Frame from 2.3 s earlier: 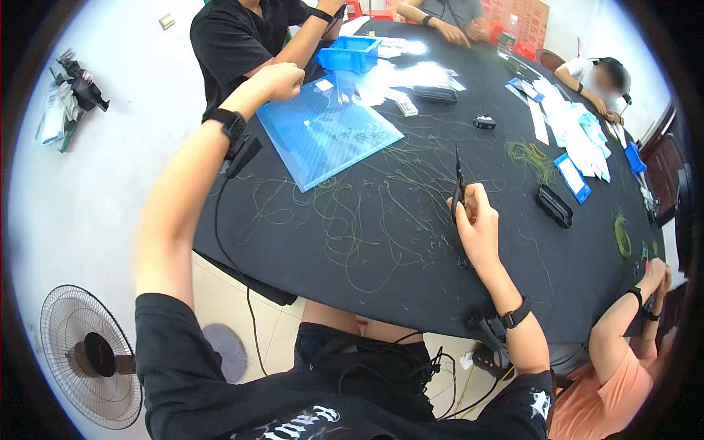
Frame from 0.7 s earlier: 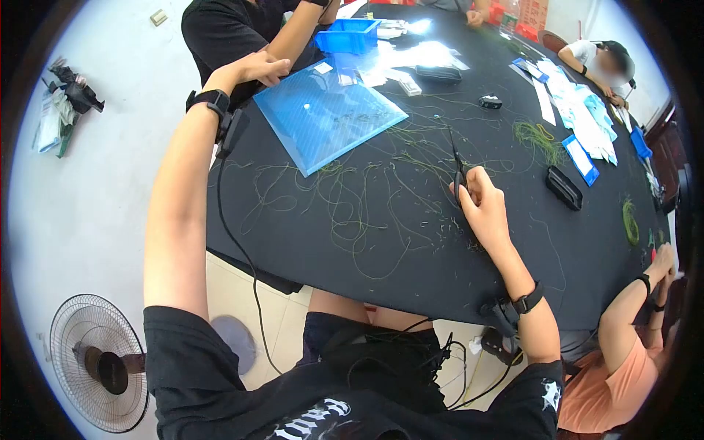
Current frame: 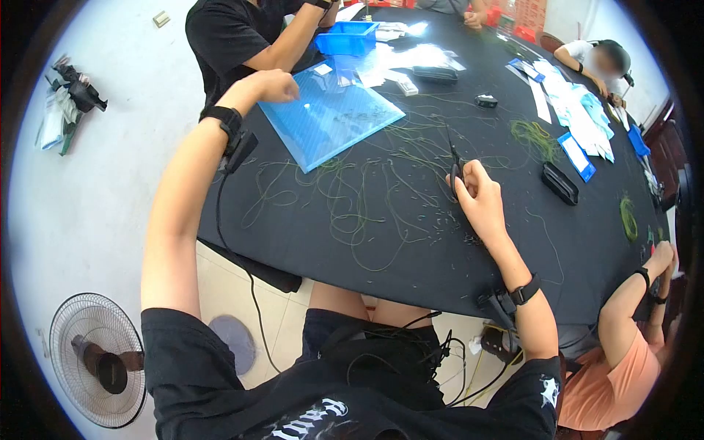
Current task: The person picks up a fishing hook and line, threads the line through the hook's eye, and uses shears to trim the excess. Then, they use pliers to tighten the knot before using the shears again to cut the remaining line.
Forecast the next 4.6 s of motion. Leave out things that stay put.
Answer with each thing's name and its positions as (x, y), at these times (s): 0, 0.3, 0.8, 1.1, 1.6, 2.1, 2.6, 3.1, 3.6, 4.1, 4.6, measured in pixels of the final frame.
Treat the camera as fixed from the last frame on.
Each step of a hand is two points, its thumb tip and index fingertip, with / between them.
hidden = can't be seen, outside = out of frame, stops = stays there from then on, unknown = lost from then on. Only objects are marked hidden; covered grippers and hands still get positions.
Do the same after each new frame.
black shears: (455, 165) (456, 164) (501, 167) (518, 205) (512, 200) (500, 192) (500, 192) hidden hidden hidden hidden
green fishing line with hook: hidden (341, 119) (333, 101) (330, 86) (426, 132) (445, 120) (450, 107) (459, 88) (460, 86) (468, 89) (462, 92)
left hand: (291, 100)/(300, 94) (322, 122)/(337, 119) (325, 111)/(322, 110) (325, 88)/(324, 85) (411, 131)/(410, 122) (435, 121)/(426, 112) (436, 110)/(430, 99) (440, 100)/(444, 83) (441, 92)/(444, 82) (442, 95)/(445, 82) (438, 93)/(444, 75)
right hand: (454, 180)/(466, 179) (453, 182)/(466, 180) (509, 181)/(519, 176) (527, 220)/(536, 212) (457, 153)/(465, 145) (456, 117)/(464, 112) (462, 108)/(468, 104) (467, 80)/(467, 89) (468, 81)/(470, 91) (484, 76)/(477, 89) (474, 77)/(471, 98)

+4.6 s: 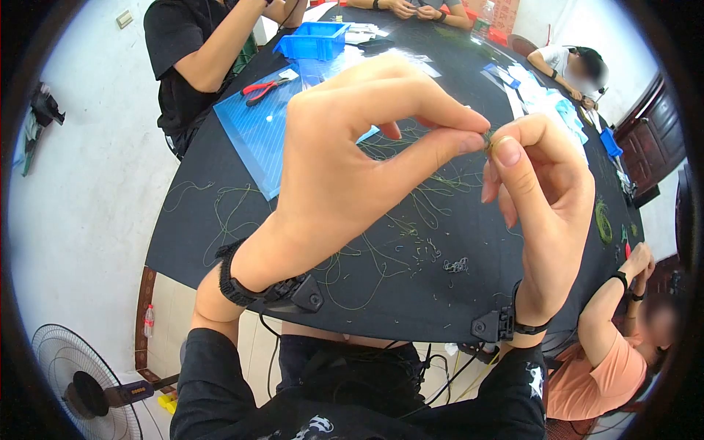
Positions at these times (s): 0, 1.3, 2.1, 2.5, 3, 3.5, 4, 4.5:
green fishing line with hook: (488, 143) (492, 147) (476, 155) (444, 196) (410, 192) (403, 195) (393, 187) (378, 189)
left hand: (454, 138)/(468, 119) (466, 142)/(463, 121) (458, 96)/(457, 108) (439, 70)/(442, 73) (406, 36)/(418, 46) (398, 16)/(401, 26) (415, 20)/(414, 37) (406, 14)/(396, 14)
right hand: (511, 129)/(494, 148) (508, 218)/(512, 228) (459, 273)/(465, 267) (433, 248)/(435, 241) (414, 222)/(418, 220) (407, 212)/(411, 218) (401, 216)/(401, 209) (379, 228)/(393, 221)

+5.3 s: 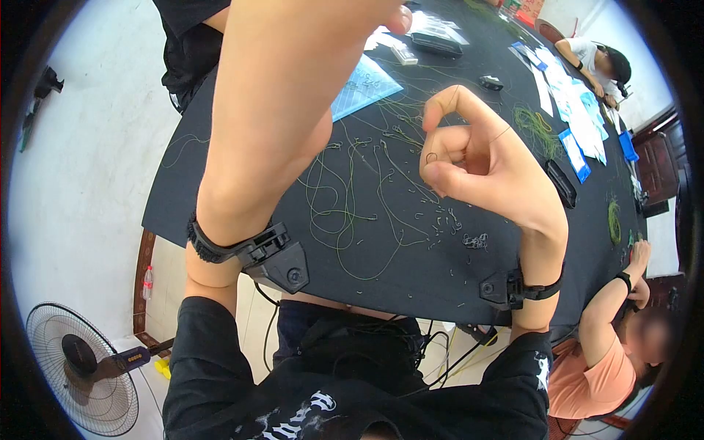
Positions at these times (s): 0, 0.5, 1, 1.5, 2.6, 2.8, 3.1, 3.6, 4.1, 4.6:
green fishing line with hook: (440, 121) (466, 109) (510, 112) (505, 122) hidden hidden hidden (543, 119) (533, 113) (525, 109)
left hand: outside (531, 31)/(520, 19) (519, 28)/(508, 16) (532, 39)/(525, 24) unknown
right hand: (434, 176)/(431, 136) (435, 170)/(429, 119) (441, 135)/(424, 149) (436, 150)/(426, 130) (367, 84)/(348, 65) (336, 80)/(329, 65) (448, 12)/outside (549, 119)/(557, 88) (546, 109)/(550, 98) (545, 100)/(554, 84)

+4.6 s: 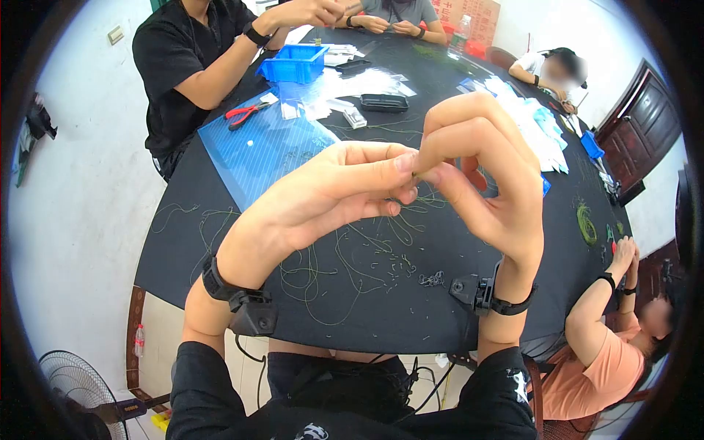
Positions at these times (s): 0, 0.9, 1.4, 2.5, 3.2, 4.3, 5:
green fishing line with hook: (416, 178) (444, 169) (441, 183) (496, 148) (507, 141) (490, 156) (494, 124)
left hand: (404, 162)/(423, 168) (410, 155)/(403, 94) (416, 185)/(414, 98) (398, 176)/(400, 112) (422, 178)/(433, 143) (190, 46)/(226, 0) (258, 54)/(354, 23)
right hand: (432, 166)/(429, 157) (458, 170)/(475, 123) (459, 184)/(467, 148) (511, 148)/(513, 127) (522, 140)/(521, 119) (499, 146)/(508, 128) (538, 119)/(549, 106)

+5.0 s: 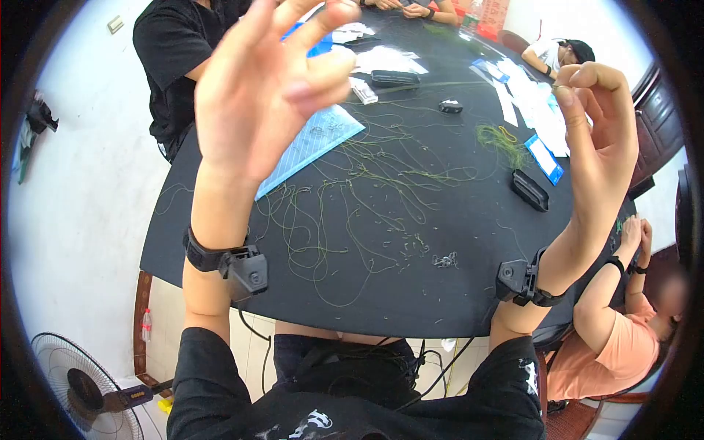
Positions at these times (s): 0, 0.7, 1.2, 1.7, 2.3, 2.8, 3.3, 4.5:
green fishing line with hook: (517, 85) (482, 112) (432, 115) (445, 129) (438, 152) (441, 161) (446, 171) (389, 158)
left hand: (263, 4)/outside (392, 135)/(404, 56) (427, 126)/(433, 132) (432, 149)/(430, 159) (424, 166)/(423, 169) (428, 185)/(429, 185) (431, 186)/(430, 188) (378, 165)/(375, 171)
right hand: (559, 89)/(570, 76) (493, 106)/(504, 88) (460, 109)/(447, 98) (468, 116)/(467, 104) (457, 141)/(458, 139) (458, 150)/(457, 145) (463, 160)/(462, 155) (423, 132)/(427, 130)

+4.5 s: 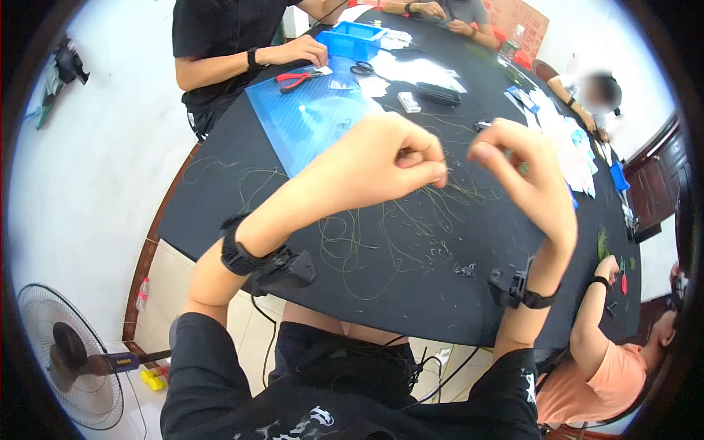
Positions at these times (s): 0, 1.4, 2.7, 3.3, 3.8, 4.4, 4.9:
green fishing line with hook: (449, 167) (260, 102) (379, 142) (415, 168) (416, 182) stops
red-handled pliers: (297, 79) (311, 55) (509, 107) (455, 180) (443, 183) (461, 177) (446, 187)
left hand: (441, 171)/(434, 176) (253, 97)/(262, 94) (373, 140)/(382, 150) (412, 172)/(413, 181) (413, 190)/(412, 196) stops
right hand: (481, 150)/(483, 149) (307, 40)/(314, 35) (554, 130)/(534, 136) (473, 205)/(478, 218) (459, 210)/(459, 198) (469, 201)/(472, 201) (450, 212)/(456, 191)

